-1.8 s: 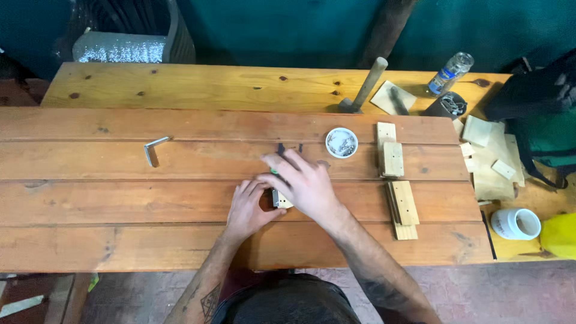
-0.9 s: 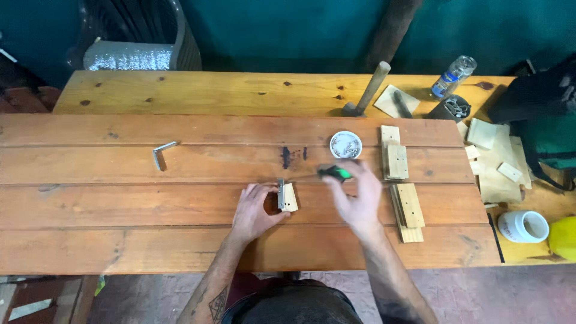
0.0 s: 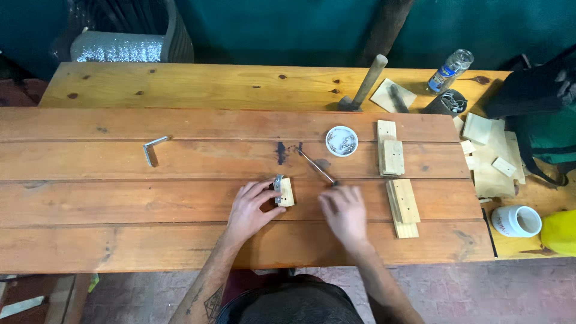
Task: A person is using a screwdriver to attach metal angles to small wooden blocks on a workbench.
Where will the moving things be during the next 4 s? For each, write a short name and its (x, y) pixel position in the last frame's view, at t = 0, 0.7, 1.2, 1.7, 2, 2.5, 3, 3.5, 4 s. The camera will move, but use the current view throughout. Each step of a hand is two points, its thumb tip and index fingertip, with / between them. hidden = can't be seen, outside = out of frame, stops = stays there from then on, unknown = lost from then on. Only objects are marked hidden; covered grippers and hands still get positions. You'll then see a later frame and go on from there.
small wooden block: (286, 192) (285, 192) (286, 181) (286, 181) (286, 181) (287, 185) (286, 184) (285, 183) (284, 175)
metal angle bracket: (277, 187) (277, 184) (278, 171) stops
left hand: (285, 208)/(280, 196) (277, 198)/(280, 195) (277, 184)/(283, 179) (278, 189)/(282, 181) stops
right hand: (321, 197)/(321, 196) (289, 208)/(290, 206) (287, 197)/(288, 193) (290, 197)/(287, 188) (289, 197)/(286, 188) (302, 185)/(298, 177) (341, 147)/(340, 150) (285, 184)/(283, 183) (281, 188)/(278, 186)

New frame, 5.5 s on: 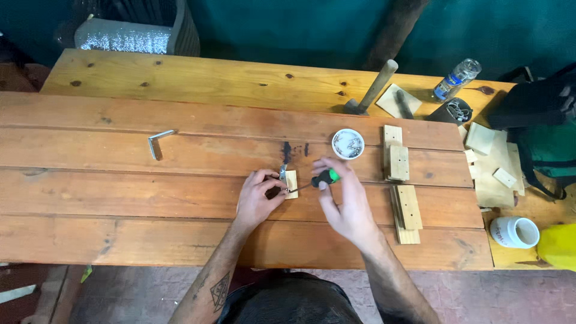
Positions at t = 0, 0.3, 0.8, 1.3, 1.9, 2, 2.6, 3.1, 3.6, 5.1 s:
green and black screwdriver: (320, 179) (318, 178) (317, 179) (303, 179) (294, 184) (291, 186) (301, 170) (295, 170) (290, 171) hidden
right hand: (324, 183)/(323, 158) (320, 182)/(319, 162) (315, 182)/(315, 165) (303, 183)/(297, 165) (298, 191)/(289, 178) (295, 191)/(286, 180) (308, 175)/(303, 161) (301, 176)/(296, 160) (292, 177)/(287, 167) (279, 180)/(275, 171)

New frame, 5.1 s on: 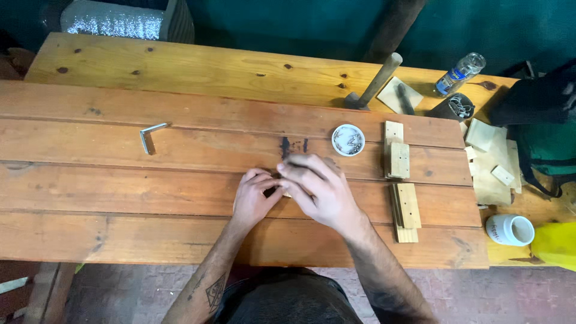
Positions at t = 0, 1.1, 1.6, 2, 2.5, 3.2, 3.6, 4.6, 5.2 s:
green and black screwdriver: hidden (287, 177) (280, 162) (290, 162) (284, 163) (295, 170) (302, 172) (349, 200) (350, 199)
metal angle bracket: hidden hidden hidden hidden hidden hidden (288, 178) (296, 177) (303, 185)
left hand: (285, 188)/(283, 184) (286, 187)/(283, 184) (285, 187)/(283, 183) (285, 187)/(285, 182) (286, 187)/(284, 182) (286, 188)/(285, 183) (298, 199)/(284, 176) (289, 198)/(287, 179) (287, 202)/(282, 170)
right hand: (280, 181)/(276, 172) (281, 183)/(274, 169) (284, 168)/(277, 156) (287, 169)/(293, 159) (283, 168)/(276, 154) (286, 172)/(299, 162) (299, 179)/(307, 164) (347, 214)/(358, 211) (400, 212)/(407, 207)

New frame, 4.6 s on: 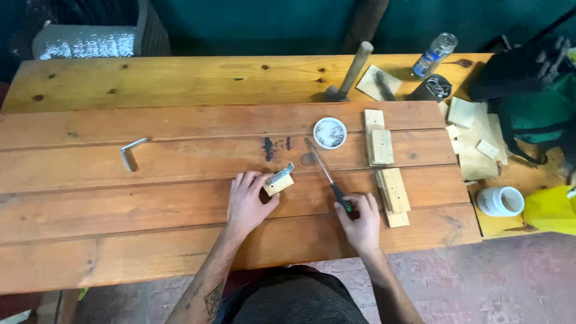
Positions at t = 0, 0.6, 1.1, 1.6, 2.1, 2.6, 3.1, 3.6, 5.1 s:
small wooden block: (279, 184) (273, 190) (272, 186) (272, 186) (271, 185) (271, 184) (271, 184) (270, 184) (260, 178)
medium drilled wooden block: (382, 147) (382, 147) (382, 147) (382, 147) (382, 147) (382, 147) (382, 142) (387, 148) (317, 190)
left hand: (277, 196)/(272, 178) (274, 200)/(265, 169) (277, 200)/(273, 171) (277, 198)/(275, 173) (277, 198)/(273, 173) (277, 197)/(273, 173) (278, 197)/(272, 172) (277, 196)/(272, 173) (271, 192)/(260, 171)
right hand: (336, 205)/(346, 200) (387, 196)/(393, 190) (392, 182)/(401, 177) (397, 179)/(404, 173) (385, 197)/(401, 180) (383, 199)/(400, 181) (370, 156)/(394, 143) (372, 154)/(391, 143) (322, 189)/(330, 170)

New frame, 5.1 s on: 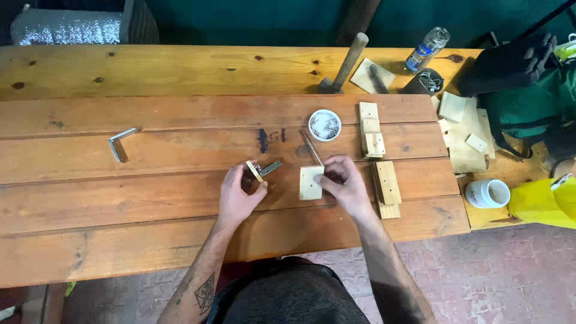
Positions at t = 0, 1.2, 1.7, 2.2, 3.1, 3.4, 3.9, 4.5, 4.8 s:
small wooden block: (254, 171) (248, 170) (261, 180) (268, 181) (265, 176) (267, 167) (277, 162) stops
metal angle bracket: (268, 168) (261, 163) (272, 165) (280, 176) stops
medium drilled wooden block: (311, 183) (292, 187) (290, 182) (285, 185) (280, 185) (276, 186) stops
left hand: (265, 185)/(254, 164) (262, 182)/(250, 160) (267, 192)/(265, 166) (270, 193)/(272, 168) (266, 189)/(269, 159) (262, 182)/(257, 157) (271, 186)/(273, 179) stops
right hand: (316, 182)/(325, 163) (310, 189)/(307, 189) (299, 199)/(296, 170) (292, 196)/(288, 170) (287, 194)/(286, 181) (277, 202)/(284, 188) (278, 200)/(276, 191) (283, 192)/(280, 182) (284, 193)/(281, 183)

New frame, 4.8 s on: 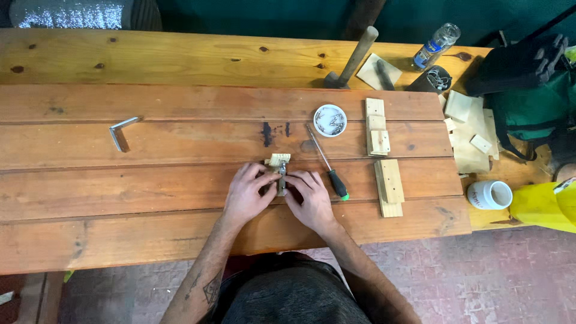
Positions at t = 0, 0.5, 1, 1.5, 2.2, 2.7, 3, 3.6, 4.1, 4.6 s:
right hand: (286, 189)/(284, 179) (286, 190)/(284, 178) (284, 190)/(283, 181) (285, 191)/(284, 181) (335, 127)/(331, 125) (318, 139)/(319, 135) (291, 178)/(291, 175) (282, 183)/(280, 179) (281, 189)/(280, 180) (324, 187)/(330, 168)

